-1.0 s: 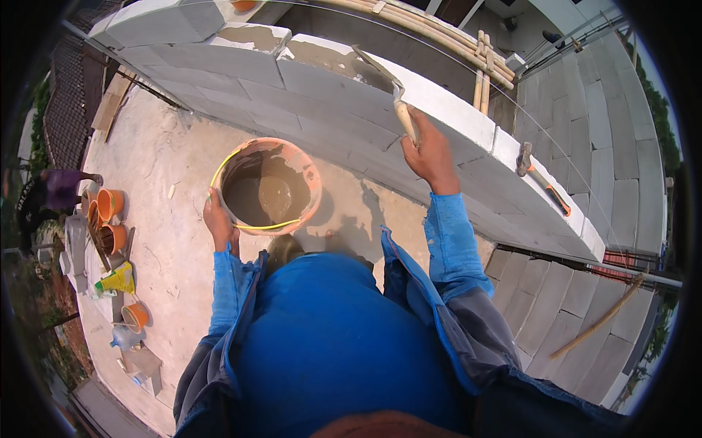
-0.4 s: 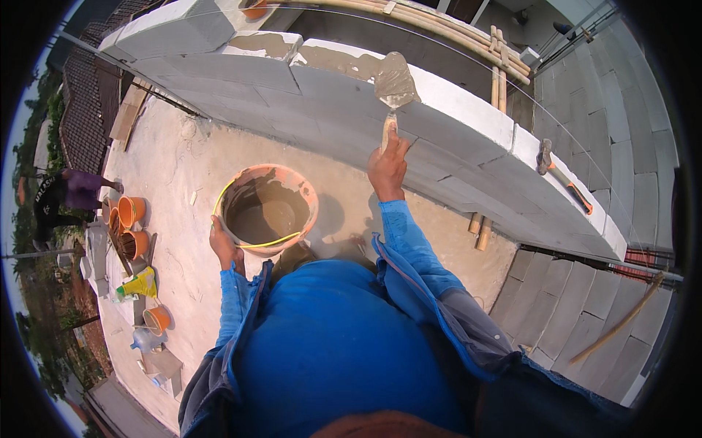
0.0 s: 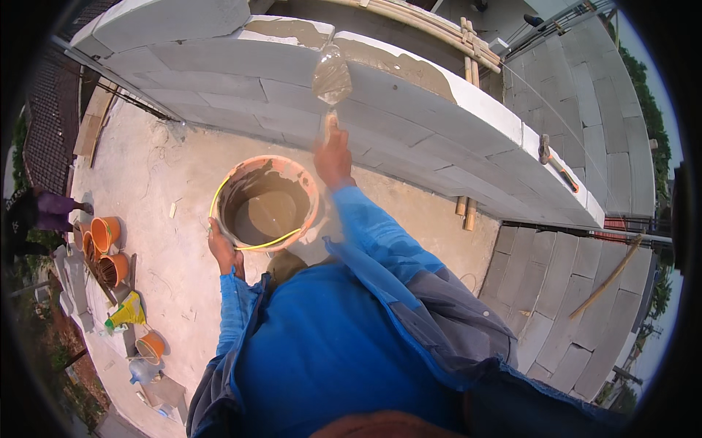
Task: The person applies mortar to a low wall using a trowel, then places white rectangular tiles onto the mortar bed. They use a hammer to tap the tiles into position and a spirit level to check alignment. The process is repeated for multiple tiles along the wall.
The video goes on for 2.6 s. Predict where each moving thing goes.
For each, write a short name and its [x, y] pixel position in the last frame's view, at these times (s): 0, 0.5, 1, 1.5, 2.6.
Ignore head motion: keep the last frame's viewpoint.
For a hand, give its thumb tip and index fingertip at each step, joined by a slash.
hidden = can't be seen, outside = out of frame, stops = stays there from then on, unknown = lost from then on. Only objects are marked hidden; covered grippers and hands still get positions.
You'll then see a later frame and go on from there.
orange mortar bucket with yellow handle: [267, 204] [246, 201] [264, 171] [262, 180] [262, 180]
trowel with wooden handle: [331, 99] [262, 212] [272, 168] [256, 177] [252, 168]
left hand: [209, 218]/[224, 212] [215, 201]/[226, 200] [245, 186]/[251, 186] [236, 248]/[241, 251] [284, 282]/[270, 276]
right hand: [322, 146]/[333, 121] [272, 215]/[276, 214] [331, 287]/[338, 275] [332, 268]/[341, 265] [252, 163]/[247, 169]

